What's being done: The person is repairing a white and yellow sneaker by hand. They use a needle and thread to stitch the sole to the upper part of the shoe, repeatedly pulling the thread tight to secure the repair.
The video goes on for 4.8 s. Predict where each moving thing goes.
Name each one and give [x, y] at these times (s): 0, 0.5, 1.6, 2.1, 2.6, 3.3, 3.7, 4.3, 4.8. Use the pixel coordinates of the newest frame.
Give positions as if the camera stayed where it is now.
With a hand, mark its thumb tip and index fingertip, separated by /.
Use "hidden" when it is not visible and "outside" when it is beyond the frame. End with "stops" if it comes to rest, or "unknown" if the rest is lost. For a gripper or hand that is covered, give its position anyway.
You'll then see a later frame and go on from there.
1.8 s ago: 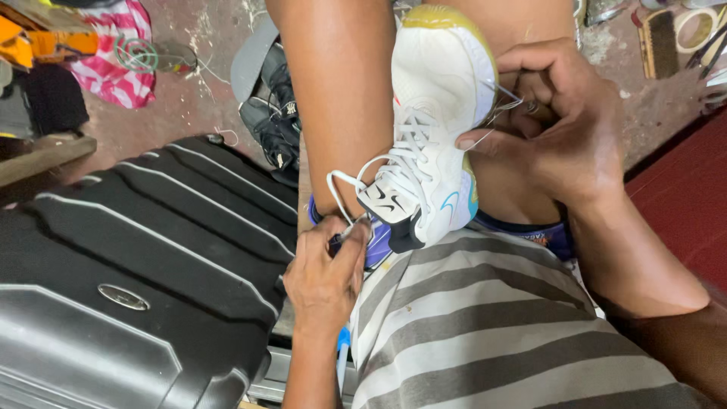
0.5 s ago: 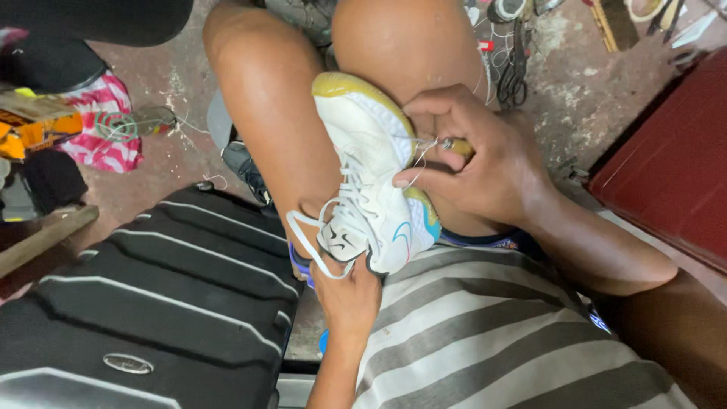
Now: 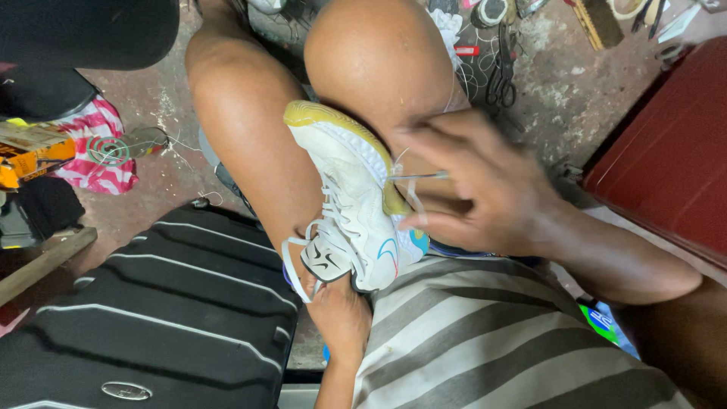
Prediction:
white sneaker with yellow sole: [358, 198] [357, 196] [358, 189] [359, 212] [366, 220] [367, 217] [366, 211] [363, 200] [372, 203]
stitching awl with brass-colored handle: [443, 175] [486, 150] [415, 153] [419, 171] [422, 186] hidden hidden hidden [451, 168]
thin white thread: [407, 176] [430, 154] [375, 92] [445, 153] [438, 143] [406, 139] [370, 138] [393, 162] [406, 176]
left hand: [348, 283]/[352, 252] [352, 260]/[360, 247] [409, 259]/[388, 212] [367, 280]/[368, 246] [369, 280]/[350, 223] [385, 275]/[371, 228] [388, 270]/[387, 251] [387, 265]/[372, 225] [390, 277]/[393, 270]
right hand: [408, 228]/[402, 129] [445, 164]/[456, 163] [385, 155]/[395, 160] [570, 67]/[557, 54] [432, 188]/[402, 169] [438, 198]/[402, 160] [413, 188]/[382, 162] [401, 190]/[396, 172] [460, 206]/[442, 160]

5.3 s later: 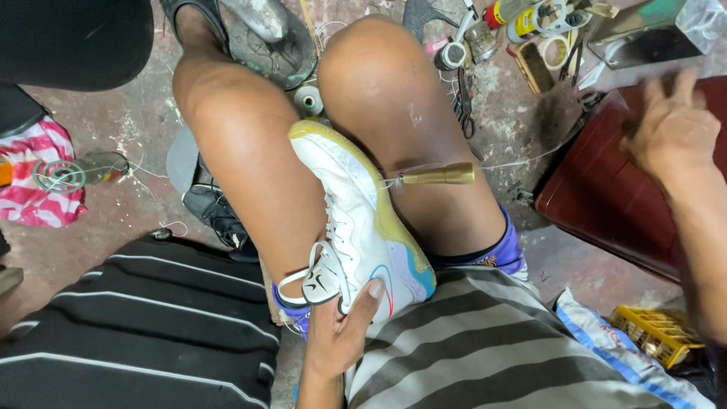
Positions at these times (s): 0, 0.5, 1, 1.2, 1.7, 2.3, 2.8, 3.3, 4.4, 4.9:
white sneaker with yellow sole: [361, 222] [374, 216] [372, 221] [362, 221] [385, 191] [398, 182] [427, 165] [424, 158] [429, 167] [366, 188]
stitching awl with brass-colored handle: [434, 175] [477, 193] [457, 177] [448, 171] [473, 171] [503, 173] [531, 175] [526, 162] [527, 159] [455, 155]
thin white thread: [517, 161] [494, 180] [459, 210] [528, 144] [453, 187] [355, 276] [302, 307] [370, 260] [485, 164] [450, 166]
left hand: [376, 285]/[372, 251] [391, 298]/[384, 266] [390, 288]/[381, 251] [388, 288]/[381, 254] [446, 311]/[431, 282] [263, 332]/[235, 319] [368, 279]/[360, 272] [370, 272]/[364, 265] [386, 262]/[387, 276] [360, 244]/[359, 229]
right hand: [623, 143]/[651, 80] [440, 206]/[426, 179] [531, 258]/[519, 253] [553, 223]/[550, 211] [393, 341]/[380, 273] [389, 205]/[403, 203] [393, 203]/[409, 196] [382, 211]/[412, 199] [381, 251]/[398, 237] [374, 287]/[364, 268]

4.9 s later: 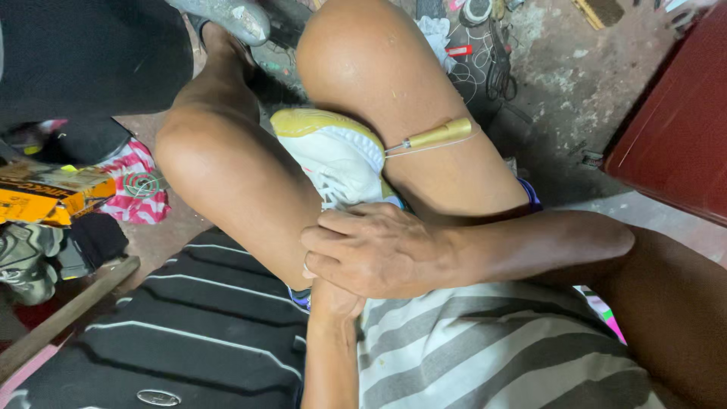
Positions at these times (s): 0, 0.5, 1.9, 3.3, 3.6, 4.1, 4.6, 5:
white sneaker with yellow sole: [343, 182] [330, 202] hidden [340, 228] [340, 222] [338, 210] [342, 200] [338, 201]
stitching awl with brass-colored handle: [434, 136] [432, 146] hidden [372, 167] [408, 134] [460, 120] [453, 133] [434, 161]
thin white thread: [432, 148] hidden hidden [358, 159] [364, 156] [387, 153] [393, 150] [377, 158]
left hand: [354, 233]/[358, 217] [347, 250]/[354, 228] unknown
right hand: [334, 280]/[322, 264] [316, 304]/[309, 287] [409, 173]/[394, 167] [368, 188]/[389, 147] [382, 172]/[436, 123] [428, 159]/[489, 117] [421, 170]/[471, 130] [410, 184]/[417, 168]

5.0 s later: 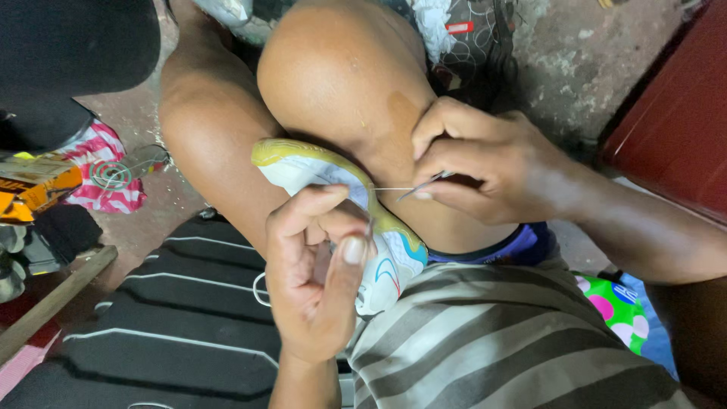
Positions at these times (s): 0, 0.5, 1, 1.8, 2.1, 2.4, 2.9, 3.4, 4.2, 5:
white sneaker with yellow sole: [346, 222] [346, 222] [346, 222] [346, 222] [340, 228] [339, 219] [340, 208] [349, 204] [345, 215] [340, 226]
stitching awl with brass-colored handle: [445, 174] [390, 190] [415, 175] [466, 145] [437, 174] [416, 166] [414, 147] [412, 162] [418, 158] [410, 170]
thin white thread: [392, 190] [370, 201] [413, 139] [404, 164] [397, 167] [401, 153] [409, 122] [394, 152] [386, 166] [383, 174]
left hand: [360, 234]/[337, 187] [420, 214]/[336, 140] [423, 215]/[339, 138] [247, 340]/[243, 339] [348, 294]/[314, 288] [323, 299]/[328, 332] [337, 319]/[337, 324] [371, 276]/[367, 269] [343, 348]/[324, 351] [304, 323]/[302, 317]
right hand: [419, 199]/[427, 182] [389, 192]/[385, 183] [577, 59]/[572, 34] [460, 169]/[444, 109] [392, 234]/[394, 145] [377, 212]/[376, 135] [374, 194]/[372, 127] [365, 206]/[361, 130] [374, 206]/[373, 134] [365, 215]/[363, 138]

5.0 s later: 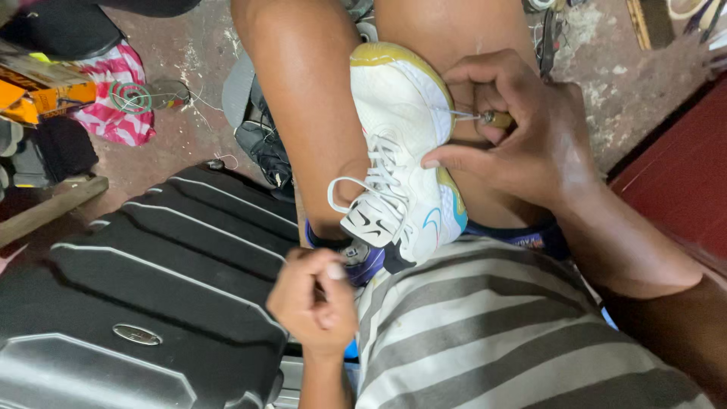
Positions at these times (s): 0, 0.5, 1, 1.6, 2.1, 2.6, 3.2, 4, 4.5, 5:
white sneaker with yellow sole: [407, 157] [403, 163] [395, 173] [384, 183] [394, 187] [395, 172] [383, 194] [394, 187] [391, 174] [400, 166]
stitching awl with brass-colored handle: [493, 118] [495, 133] [468, 137] [515, 132] [425, 170] [446, 158] [471, 143] hidden hidden hidden
thin white thread: [466, 116] [466, 127] [528, 89] [522, 61] [492, 93] [468, 105] [453, 140] [463, 151] [427, 144] hidden
left hand: [331, 253]/[333, 245] [394, 235]/[392, 219] [370, 232]/[374, 221] [375, 244]/[382, 238] [386, 255]/[391, 251] [438, 257]/[412, 209] [380, 262]/[383, 249] [418, 271]/[411, 243] [435, 243]/[426, 218] [437, 241]/[430, 204]
right hand: [426, 158]/[461, 72] [440, 173]/[472, 67] [440, 178]/[448, 104] [472, 142]/[479, 146] [402, 160]/[421, 152] [520, 91]/[513, 78] [482, 147]/[464, 126] [509, 157]/[451, 111] [447, 129]/[428, 117] [442, 134]/[439, 127]

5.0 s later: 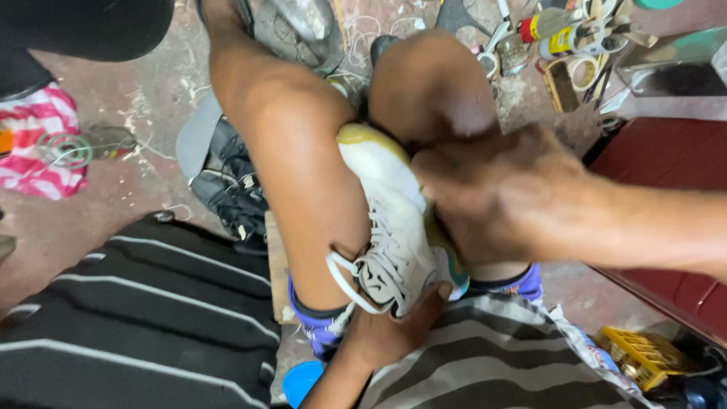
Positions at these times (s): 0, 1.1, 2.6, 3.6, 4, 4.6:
white sneaker with yellow sole: [400, 222] [430, 218] [498, 195] [390, 252] [357, 255] [366, 235]
stitching awl with brass-colored handle: hidden [539, 177] [605, 210] [497, 193] [463, 205] [510, 223]
thin white thread: hidden hidden [454, 322] [468, 221] [462, 223] [522, 245]
left hand: [445, 292]/[433, 256] [375, 295]/[370, 285] [418, 320]/[428, 315] [401, 276]/[392, 264] [385, 273]/[381, 261] [364, 257]/[365, 242]
right hand: [451, 196]/[449, 191] [475, 302]/[478, 270] [464, 247]/[476, 239] [429, 362]/[433, 350] [531, 338]/[541, 287] [523, 227]/[514, 213]

